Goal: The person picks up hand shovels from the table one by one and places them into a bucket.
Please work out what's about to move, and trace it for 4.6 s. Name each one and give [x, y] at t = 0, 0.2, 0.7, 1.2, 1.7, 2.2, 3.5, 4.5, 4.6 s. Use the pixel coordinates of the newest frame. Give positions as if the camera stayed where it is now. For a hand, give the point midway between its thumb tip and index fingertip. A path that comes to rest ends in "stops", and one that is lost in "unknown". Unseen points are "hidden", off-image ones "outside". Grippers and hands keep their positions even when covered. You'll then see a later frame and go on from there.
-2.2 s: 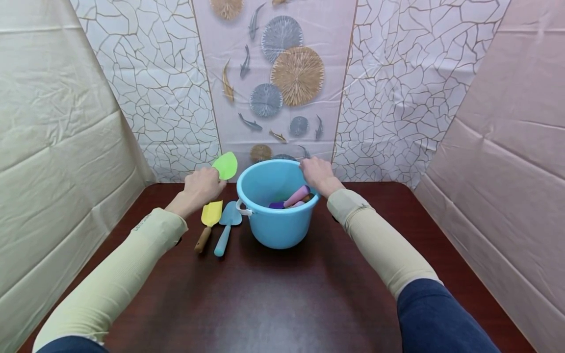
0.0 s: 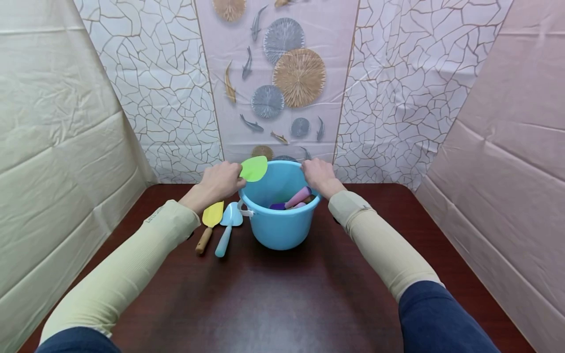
green hand shovel: [249, 171] [253, 172] [260, 179] [265, 184] [268, 186] [271, 190] [271, 199] [274, 206] [274, 206]
left hand: [243, 181] [247, 181] [256, 184] [261, 186] [264, 185] [268, 186] [272, 193] stops

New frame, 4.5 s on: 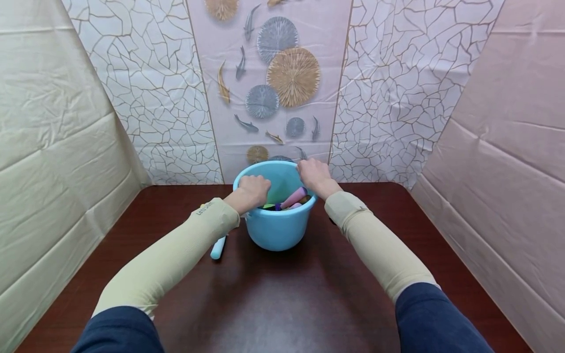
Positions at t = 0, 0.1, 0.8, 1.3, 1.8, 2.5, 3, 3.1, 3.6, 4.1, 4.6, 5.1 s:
yellow shovel with wooden handle: [201, 236] [201, 236] [201, 236] [201, 236] [201, 236] [209, 218] [208, 217] [208, 215] [209, 213] [211, 208] [215, 203] [217, 197]
left hand: [270, 195] [269, 196] [235, 173] [207, 198] [210, 223] [213, 234] [213, 234] [212, 233] [213, 229] [214, 223] [216, 219] [218, 214]

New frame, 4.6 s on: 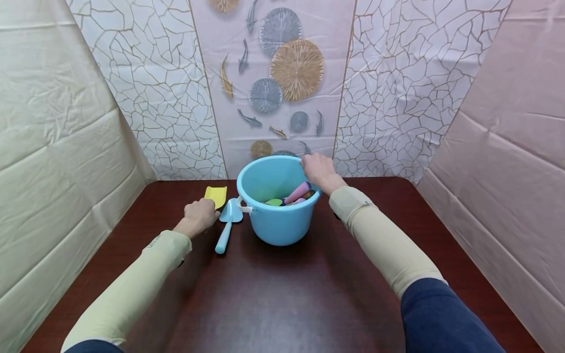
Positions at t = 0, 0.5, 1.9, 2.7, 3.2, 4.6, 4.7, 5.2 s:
yellow shovel with wooden handle: [214, 201] [216, 197] [221, 185] [223, 178] [225, 171] [245, 159] [249, 160] [258, 167]
left hand: [220, 215] [222, 210] [226, 197] [228, 191] [229, 185] [243, 175] [245, 175] [250, 178]

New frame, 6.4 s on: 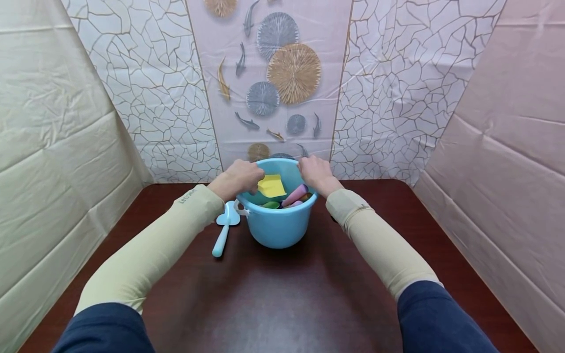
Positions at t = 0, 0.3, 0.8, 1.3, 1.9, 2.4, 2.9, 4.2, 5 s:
left hand: [259, 185] [261, 185] [262, 187] [263, 188] [263, 188] [264, 188] [266, 187] [231, 197] [232, 218]

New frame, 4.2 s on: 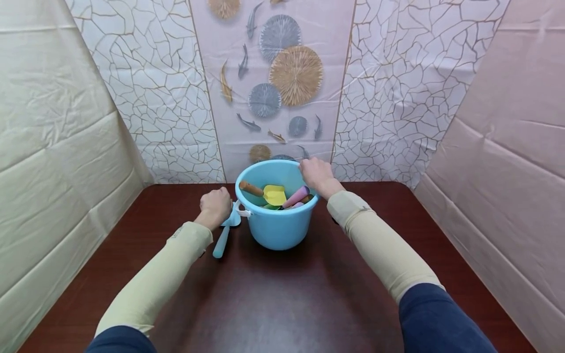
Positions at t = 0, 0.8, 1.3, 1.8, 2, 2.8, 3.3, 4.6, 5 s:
light blue hand shovel: [228, 226] [228, 226] [228, 226] [228, 223] [228, 222] [227, 221] [224, 213] [224, 191] [225, 188]
left hand: [233, 198] [233, 220] [235, 223] [236, 227] [238, 228] [238, 230] [234, 222] [231, 203] [233, 198]

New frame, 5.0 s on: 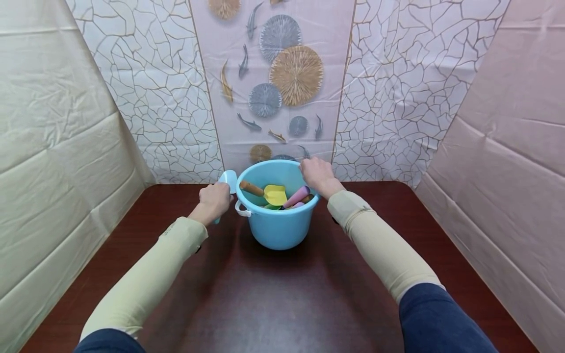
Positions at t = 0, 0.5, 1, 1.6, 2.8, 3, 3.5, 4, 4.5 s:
light blue hand shovel: [225, 188] [226, 185] [227, 181] [231, 176] [229, 166] [231, 164] [240, 162] [249, 162] [259, 167]
left hand: [233, 198] [234, 195] [235, 190] [236, 185] [237, 177] [239, 175] [243, 172] [251, 172] [260, 171]

